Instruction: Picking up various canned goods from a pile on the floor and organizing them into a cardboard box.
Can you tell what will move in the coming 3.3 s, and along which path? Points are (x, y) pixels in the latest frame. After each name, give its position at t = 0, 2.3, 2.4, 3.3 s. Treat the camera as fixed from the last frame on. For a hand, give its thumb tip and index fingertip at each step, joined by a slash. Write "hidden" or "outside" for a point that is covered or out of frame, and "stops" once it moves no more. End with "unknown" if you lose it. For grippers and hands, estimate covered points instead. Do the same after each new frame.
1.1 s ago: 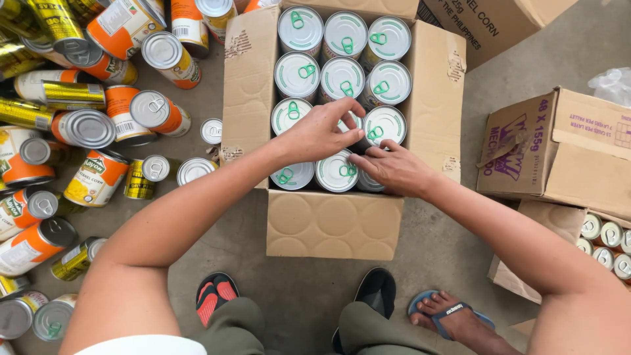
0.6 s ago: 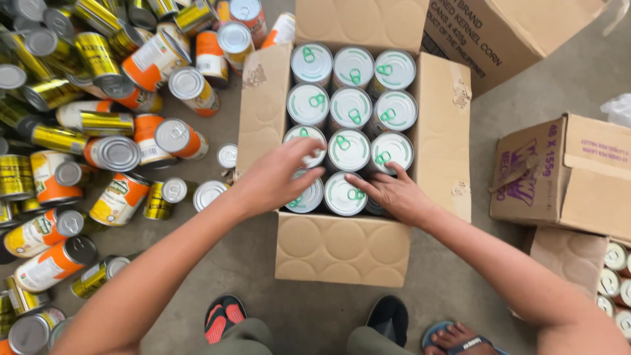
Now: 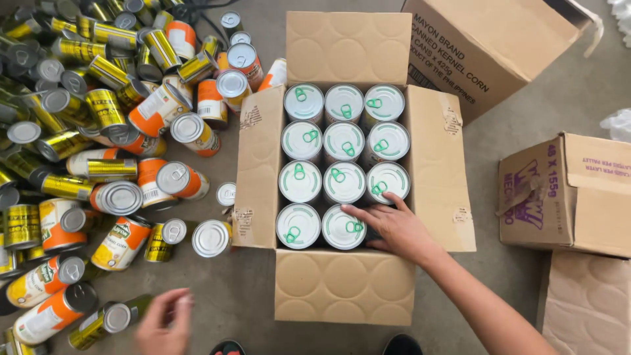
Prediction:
short can with white label and green pull tab: hidden outside outside (424, 232)
left hand: (183, 297)/(183, 292) outside outside (409, 257)/(412, 202)

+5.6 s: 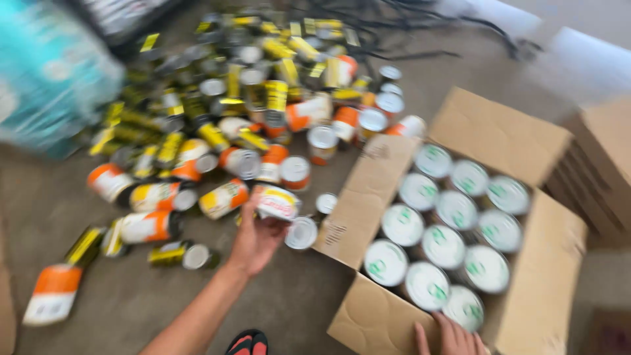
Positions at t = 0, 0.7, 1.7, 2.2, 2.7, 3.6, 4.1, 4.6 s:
cardboard box of green-tab cans: (449, 232) (449, 232) (449, 232) (437, 239) (426, 227) (449, 224) (434, 212) (473, 290)
short can with white label and green pull tab: (277, 203) (541, 321) (492, 308) (492, 308) hidden hidden hidden hidden
left hand: (251, 201)/(274, 199) (502, 324)/(546, 295) (465, 243)/(473, 213) (437, 138)/(424, 125) (444, 163)/(429, 121) (469, 191)/(470, 157) (417, 212)/(398, 176) (417, 282)/(423, 245)
right hand: (424, 328)/(444, 315) outside (478, 276)/(510, 258) unknown

